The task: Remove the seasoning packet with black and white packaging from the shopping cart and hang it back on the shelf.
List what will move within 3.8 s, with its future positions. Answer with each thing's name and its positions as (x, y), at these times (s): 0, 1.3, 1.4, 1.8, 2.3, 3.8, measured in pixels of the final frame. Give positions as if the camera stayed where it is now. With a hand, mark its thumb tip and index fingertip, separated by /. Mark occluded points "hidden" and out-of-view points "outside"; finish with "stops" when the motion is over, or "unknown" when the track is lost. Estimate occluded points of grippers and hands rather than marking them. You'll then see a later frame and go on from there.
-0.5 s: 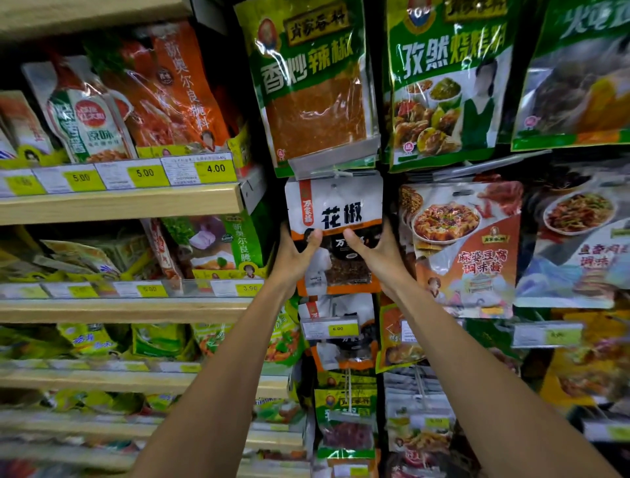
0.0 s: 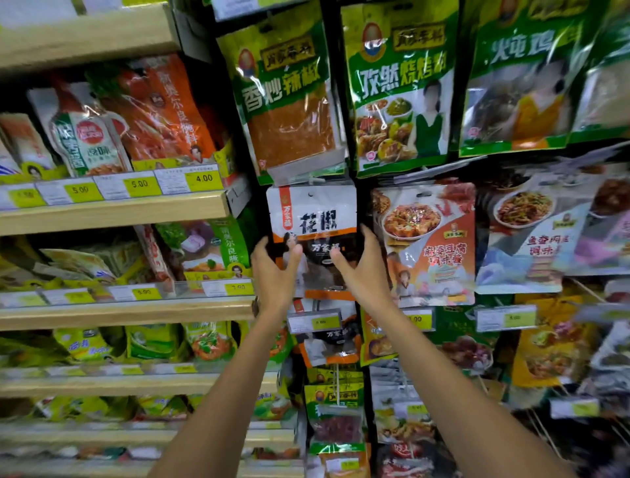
red and white mapo tofu sauce packet: (428, 243) (415, 234) (416, 237) (417, 237) (399, 248) (399, 248)
left hand: (296, 245)/(271, 237) (434, 246)/(377, 222) (428, 250)/(377, 225) (418, 258)/(374, 230) (537, 205)/(523, 195) outside
right hand: (331, 247)/(354, 221) (416, 246)/(454, 221) (417, 247)/(458, 221) (426, 249)/(460, 223) outside outside

